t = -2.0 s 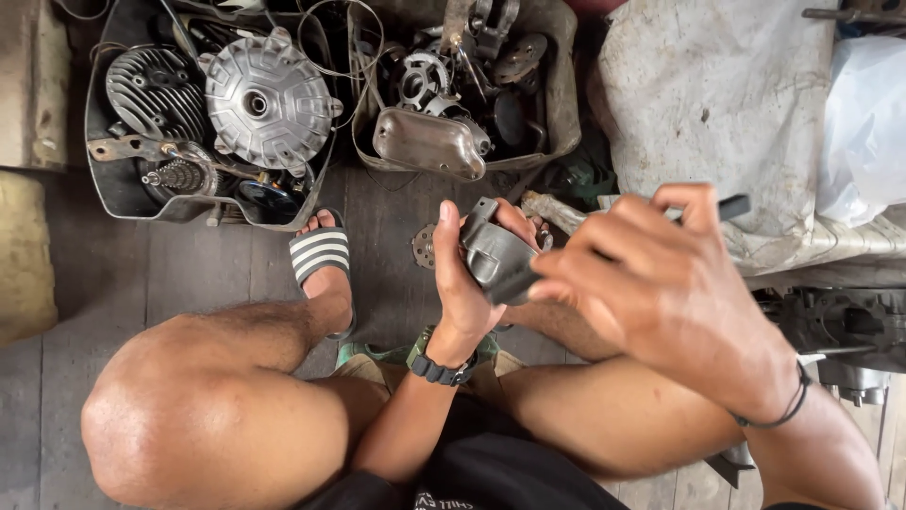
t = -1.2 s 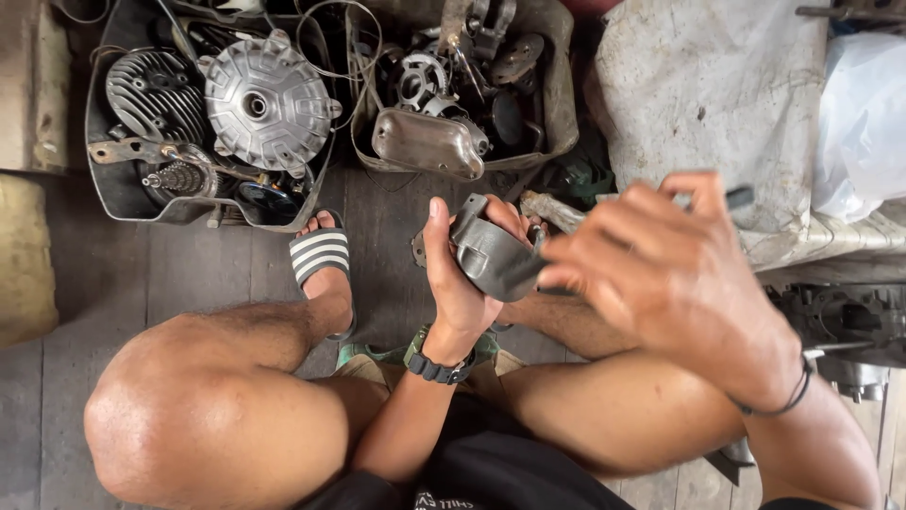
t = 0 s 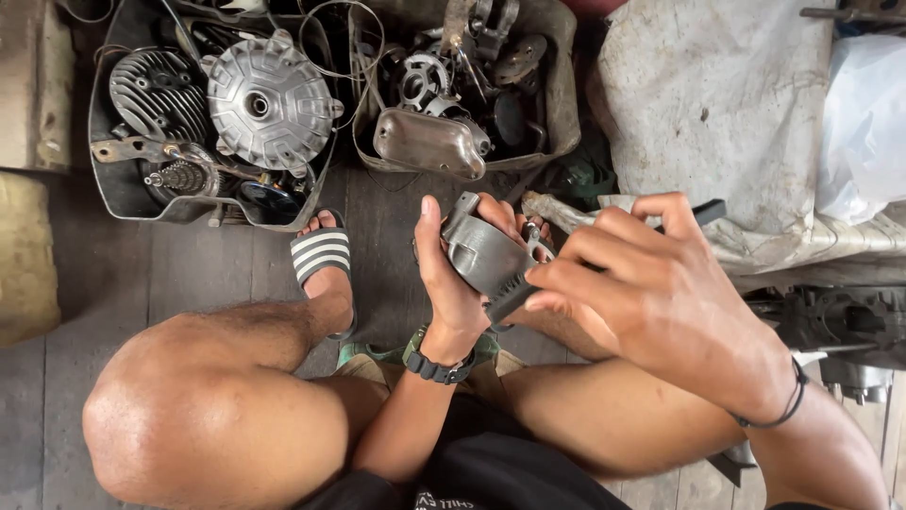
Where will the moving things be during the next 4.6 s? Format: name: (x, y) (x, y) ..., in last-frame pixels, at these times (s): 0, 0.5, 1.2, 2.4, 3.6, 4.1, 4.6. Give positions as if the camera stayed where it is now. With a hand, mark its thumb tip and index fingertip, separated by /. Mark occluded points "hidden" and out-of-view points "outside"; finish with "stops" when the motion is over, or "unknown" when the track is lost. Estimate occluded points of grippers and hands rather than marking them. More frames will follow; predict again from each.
gray metal engine cover: (486, 252) (483, 252) (479, 253) (474, 250) (467, 245) stops
black-handled wire brush: (514, 296) (519, 284) (517, 290) (526, 279) (530, 263) (518, 278) (521, 280)
left hand: (427, 202)/(501, 245) (419, 199)/(494, 239) (413, 199)/(485, 234) (408, 198)/(481, 228) (402, 195)/(473, 224) (399, 190)/(470, 219) (406, 193)/(474, 221)
right hand: (536, 294)/(543, 279) (545, 276)/(551, 263) (541, 279)/(541, 264) (545, 279)/(552, 262) (550, 260)/(558, 238) (538, 275)/(545, 255) (542, 278)/(552, 261)

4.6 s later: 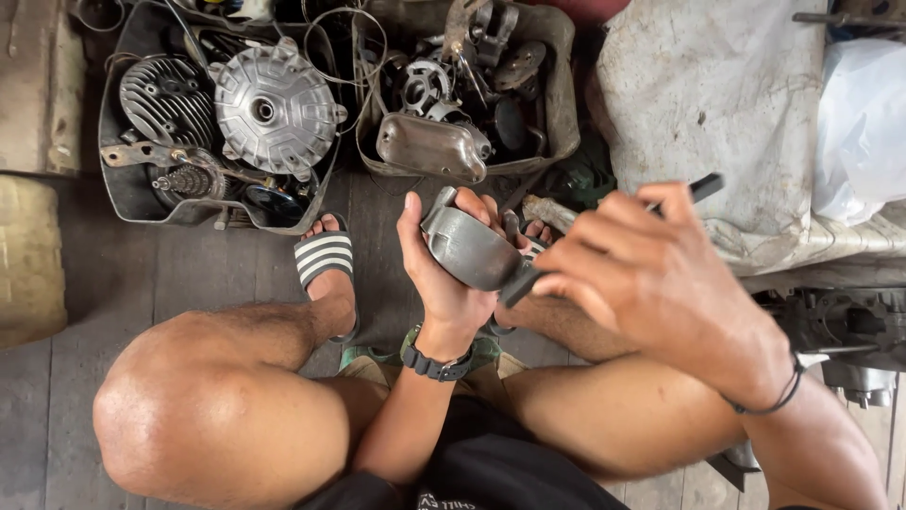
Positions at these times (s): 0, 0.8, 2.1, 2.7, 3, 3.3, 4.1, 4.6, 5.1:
gray metal engine cover: (470, 248) (465, 247) (464, 246) (464, 244) (465, 245) (461, 242) (460, 240) (461, 239) (453, 234)
black-handled wire brush: (521, 283) (524, 270) (511, 285) (509, 284) (509, 283) (504, 276) (492, 280) (500, 258) (500, 237)
left hand: (408, 199)/(475, 226) (404, 199)/(469, 222) (401, 199)/(469, 221) (403, 199)/(466, 222) (404, 200)/(467, 221) (402, 198)/(462, 219) (401, 194)/(466, 217) (400, 195)/(464, 214) (391, 190)/(451, 209)
right hand: (541, 281)/(551, 264) (543, 266)/(551, 249) (531, 280)/(539, 260) (532, 281)/(545, 264) (533, 277)/(545, 260) (526, 277)/(539, 260) (520, 283)/(523, 261) (523, 270)/(531, 247) (525, 241)/(539, 228)

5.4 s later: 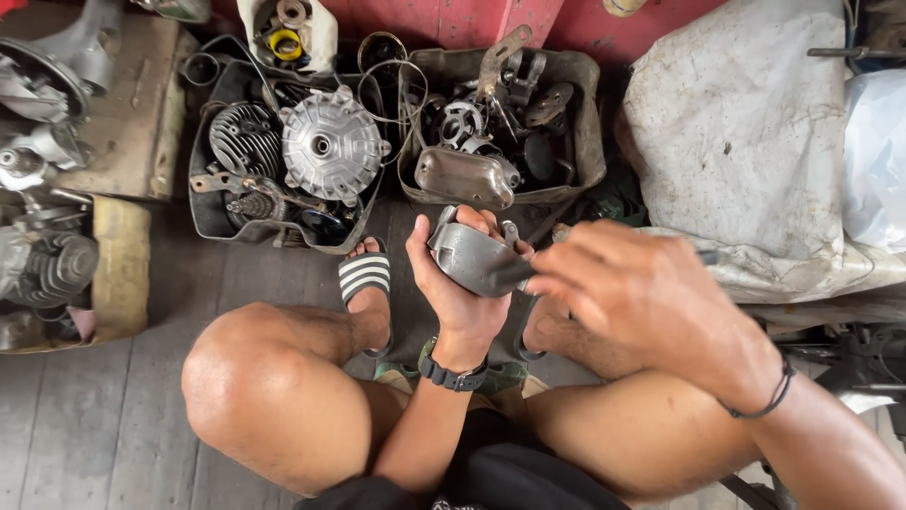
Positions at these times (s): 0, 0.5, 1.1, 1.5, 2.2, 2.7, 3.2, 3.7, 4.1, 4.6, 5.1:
gray metal engine cover: (476, 259) (471, 239) (494, 251) (490, 284) (485, 296) (515, 312) (492, 310) (483, 281) (468, 309) (498, 306) (504, 333)
black-handled wire brush: (512, 275) (522, 239) (539, 283) (540, 308) (526, 326) (559, 341) (542, 328) (534, 293) (514, 336) (527, 350) (528, 371)
left hand: (419, 220)/(475, 235) (412, 200)/(467, 212) (426, 205)/(486, 222) (424, 238)/(487, 257) (422, 257)/(476, 271) (454, 265)/(513, 290) (430, 264)/(487, 282) (421, 242)/(478, 258) (424, 251)/(473, 267) (492, 232)/(516, 281) (511, 263)/(529, 311)
right hand: (542, 282)/(553, 268) (545, 256)/(551, 236) (565, 309)/(570, 281) (568, 331)/(570, 303) (539, 352)/(555, 332) (571, 368)/(599, 353) (570, 353)/(580, 325) (555, 311)/(569, 288) (543, 339)/(539, 325) (557, 345)/(557, 336) (555, 376)/(544, 347)

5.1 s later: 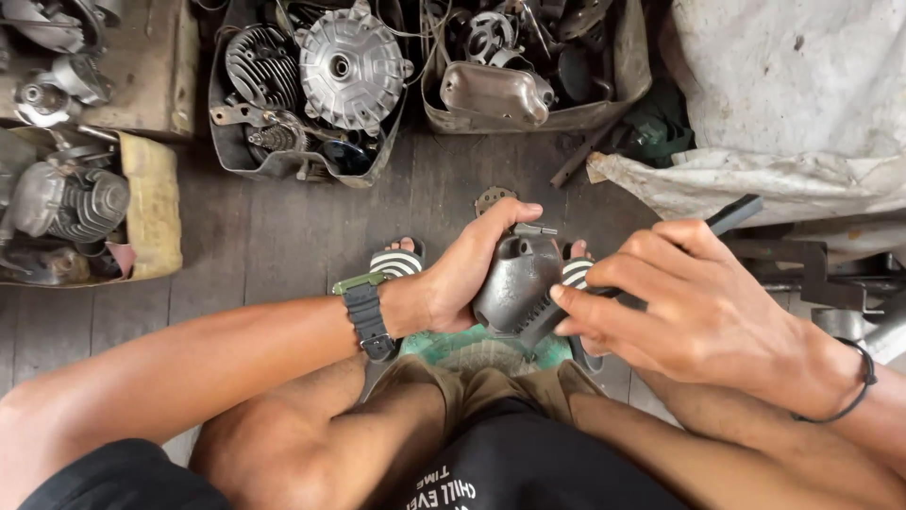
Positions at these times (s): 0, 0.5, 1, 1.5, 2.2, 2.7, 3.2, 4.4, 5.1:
gray metal engine cover: (518, 283) (530, 303) (529, 310) (520, 306) (525, 307) (524, 278) (533, 253) (532, 264) (562, 265)
black-handled wire brush: (544, 319) (559, 337) (560, 321) (561, 297) (550, 318) (563, 273) (563, 277) (563, 333) (600, 273)
left hand: (524, 205)/(546, 259) (546, 230)/(586, 257) (538, 238)/(561, 276) (530, 236)/(556, 278) (528, 237)/(559, 277) (523, 203)/(550, 250) (528, 171)/(559, 211) (533, 167)/(567, 229) (552, 190)/(617, 212)
right hand: (574, 324)/(560, 292) (571, 276)/(609, 300) (562, 290)/(584, 277) (595, 307)/(610, 292) (589, 337)/(588, 306) (604, 309)/(599, 265) (591, 290)/(601, 268) (601, 351)/(627, 338) (629, 285)/(628, 257)

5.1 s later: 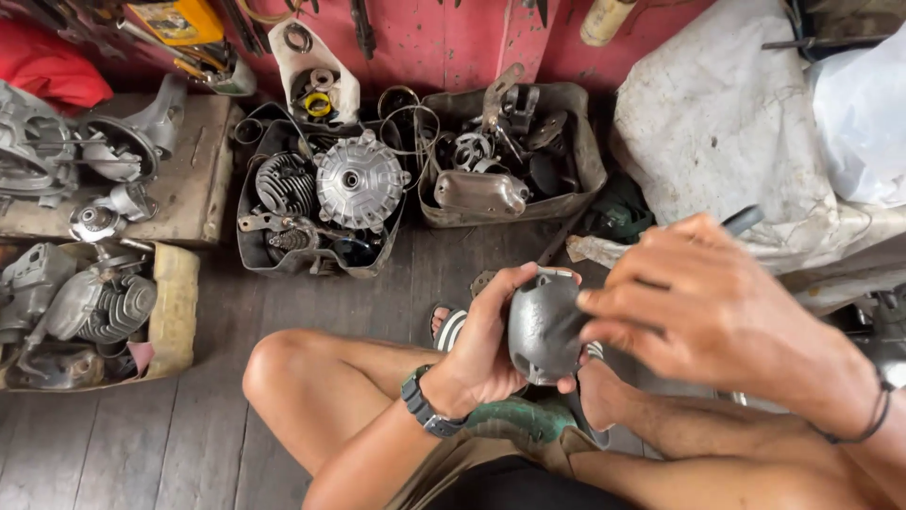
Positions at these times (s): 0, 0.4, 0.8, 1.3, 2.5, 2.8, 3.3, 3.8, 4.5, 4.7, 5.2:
gray metal engine cover: (544, 326) (543, 333) (565, 385) (557, 410) (563, 395) (562, 392) (562, 395) (558, 400) (554, 400) (556, 398) (559, 406)
black-handled wire brush: (569, 324) (570, 351) (585, 421) (583, 460) (590, 397) (589, 393) (587, 395) (579, 436) (566, 423) (573, 382) (579, 380)
left hand: (529, 267)/(581, 282) (534, 272)/(585, 291) (565, 320)/(618, 337) (550, 346)/(599, 358) (553, 337)/(594, 349) (548, 338)/(590, 345) (547, 341)/(590, 351) (548, 346)/(589, 355) (543, 347)/(582, 356) (538, 344)/(574, 348) (547, 355)/(586, 360)
right hand: (591, 332)/(587, 311) (571, 320)/(605, 317) (592, 358)/(636, 388) (594, 389)/(628, 423) (589, 348)/(629, 387) (588, 336)/(633, 374) (589, 338)/(620, 380) (573, 377)/(623, 402) (569, 359)/(612, 396) (568, 318)/(611, 354) (572, 322)/(616, 360)

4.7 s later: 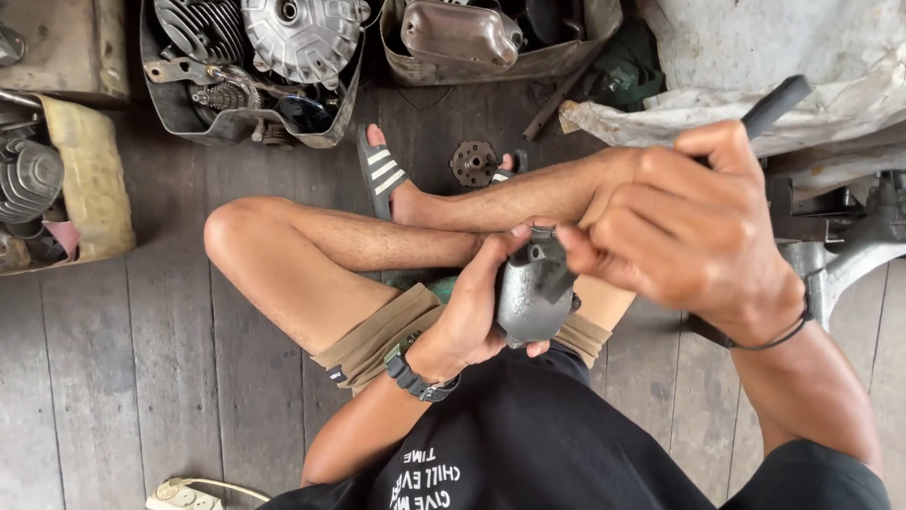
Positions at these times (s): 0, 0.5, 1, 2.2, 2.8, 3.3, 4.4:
gray metal engine cover: (534, 290) (537, 299) (530, 307) (527, 288) (519, 276) (512, 275) (501, 266)
black-handled wire brush: (559, 279) (566, 276) (557, 290) (547, 333) (559, 270) (554, 290) (538, 248)
left hand: (518, 229)/(561, 233) (528, 242)/(574, 247) (523, 247)/(569, 257) (527, 224)/(569, 237) (512, 212)/(553, 225) (507, 207)/(554, 221) (487, 199)/(536, 232)
right hand: (561, 198)/(611, 245) (565, 203)/(615, 252) (557, 227)/(603, 266) (551, 260)/(590, 294) (567, 190)/(608, 242) (560, 207)/(613, 254) (549, 172)/(604, 211)

